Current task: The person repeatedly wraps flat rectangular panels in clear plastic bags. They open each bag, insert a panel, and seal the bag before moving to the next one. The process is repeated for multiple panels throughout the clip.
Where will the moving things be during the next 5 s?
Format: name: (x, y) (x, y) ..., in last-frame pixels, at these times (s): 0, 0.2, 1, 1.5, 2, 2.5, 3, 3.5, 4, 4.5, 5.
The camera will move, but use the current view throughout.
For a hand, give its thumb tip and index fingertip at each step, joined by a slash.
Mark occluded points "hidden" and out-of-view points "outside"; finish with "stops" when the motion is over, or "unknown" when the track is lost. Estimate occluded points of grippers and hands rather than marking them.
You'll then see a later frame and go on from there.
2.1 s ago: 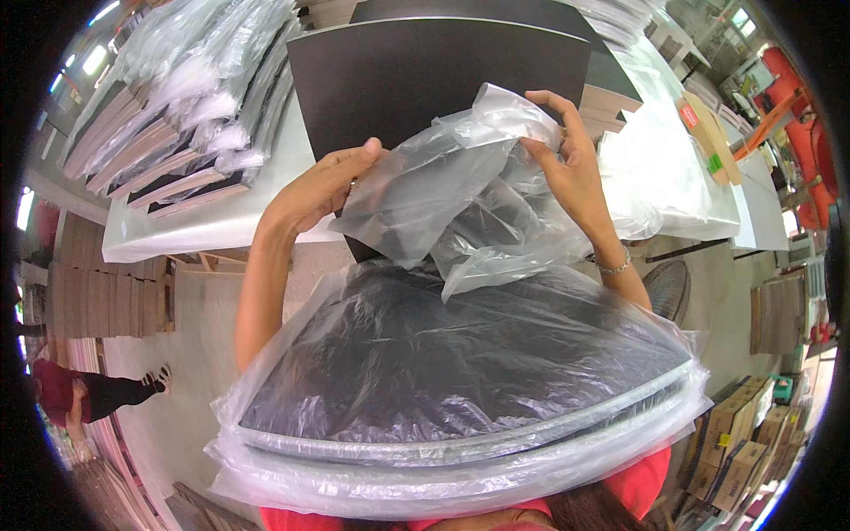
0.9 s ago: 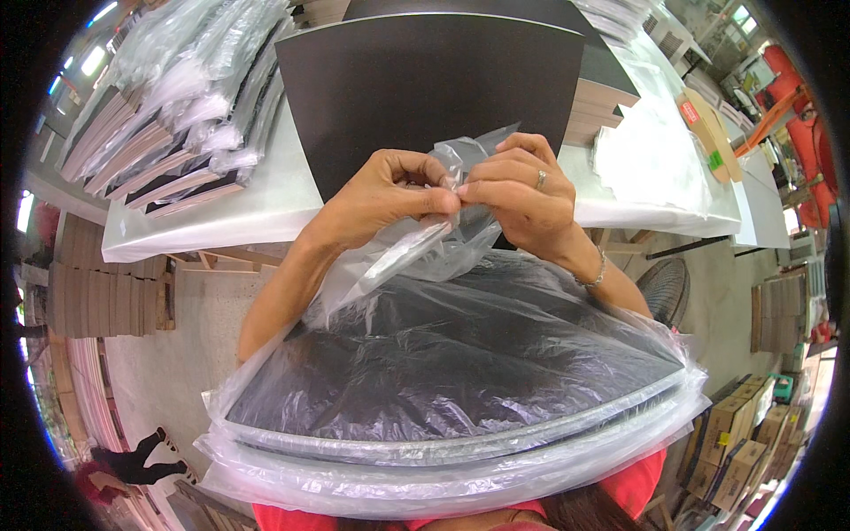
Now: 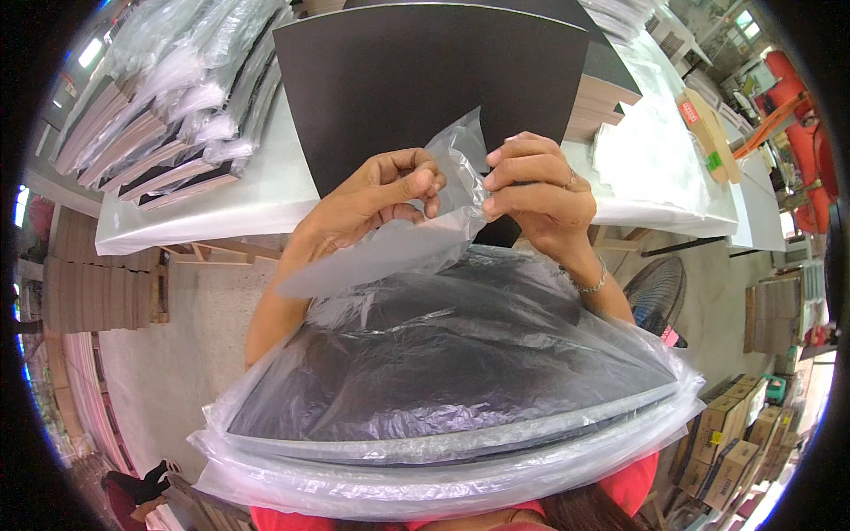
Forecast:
clear plastic bag: (418, 226) (414, 229) (400, 217) (354, 223) (382, 243) (494, 235) (477, 239) (425, 234) (413, 229) (432, 243) (438, 241)
left hand: (430, 176)/(440, 190) (438, 182)/(447, 216) (448, 229)/(449, 227) (448, 258)/(451, 260) (357, 287)/(322, 263) (413, 230)/(406, 234) (425, 260)/(429, 253) (394, 215)/(393, 215) (399, 181)/(397, 227) (421, 221)/(415, 228) (445, 222)/(438, 229)
right hand: (486, 211)/(486, 204) (491, 204)/(485, 199) (473, 215)/(470, 195) (418, 260)/(409, 187) (456, 248)/(454, 240) (583, 258)/(581, 251) (511, 230)/(507, 184) (459, 242)/(439, 208) (466, 230)/(436, 204) (455, 237)/(437, 201) (459, 222)/(444, 194)

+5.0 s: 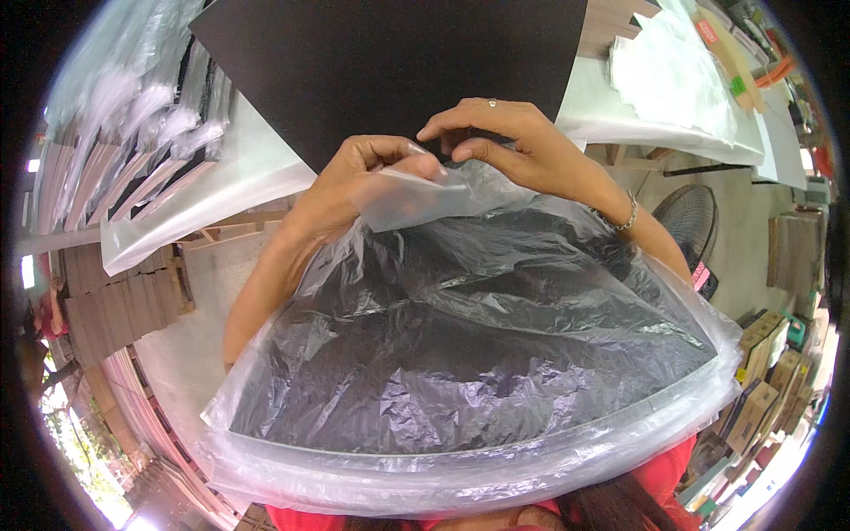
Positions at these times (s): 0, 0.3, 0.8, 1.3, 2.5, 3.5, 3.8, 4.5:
clear plastic bag: (432, 194) (429, 205) (429, 201) (421, 204) (446, 148) (378, 151) (454, 58) outside
black and white panel: (398, 69) (398, 69) (398, 69) (398, 69) (398, 69) (398, 69) (398, 69) (384, 82)
left hand: (437, 171)/(431, 178) (447, 179)/(434, 171) (440, 176)/(428, 166) (443, 174)/(429, 171) (348, 91)/(388, 99) (198, 115)/(212, 86) (251, 138)/(262, 116) (181, 115)/(164, 47)
right hand: (455, 168)/(430, 137) (456, 171)/(434, 156) (460, 167)/(455, 156) (455, 173)/(444, 152) (540, 147)/(515, 145) (633, 154)/(571, 122) (721, 70)/(676, 22) (649, 7)/outside

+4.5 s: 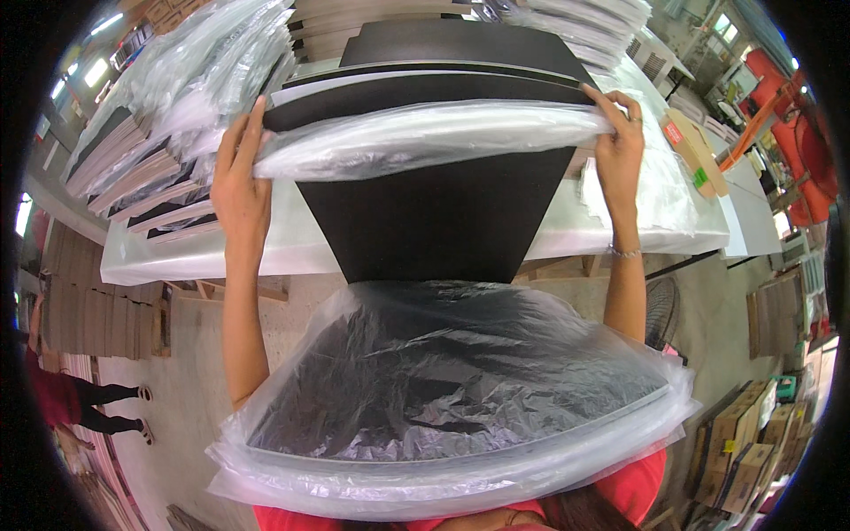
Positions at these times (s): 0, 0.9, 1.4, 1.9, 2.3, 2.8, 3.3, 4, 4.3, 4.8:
clear plastic bag: (432, 137) (452, 194) (449, 385) (456, 382) stops
black and white panel: (428, 192) (442, 230) (449, 380) (450, 369) stops
clear plastic bag: hidden hidden hidden (640, 180) (639, 183) (557, 235) (554, 232) (467, 232) (468, 233) (447, 270)
left hand: (254, 164)/(265, 102) (235, 222)/(255, 187) (323, 307)/(321, 280) (326, 285)/(328, 273) (304, 231)/(310, 220) (473, 268)/(483, 256) (450, 231)/(446, 198) (443, 185)/(441, 186) (452, 209)/(448, 214) (466, 225)/(455, 227)
right hand: (609, 133)/(589, 88) (642, 184)/(630, 164) (553, 296)/(549, 275) (609, 204)/(615, 199) (654, 170)/(655, 171) (622, 193)/(618, 182) (462, 238)/(460, 185) (495, 185)/(497, 164) (478, 212)/(486, 165) (468, 245)/(465, 212)

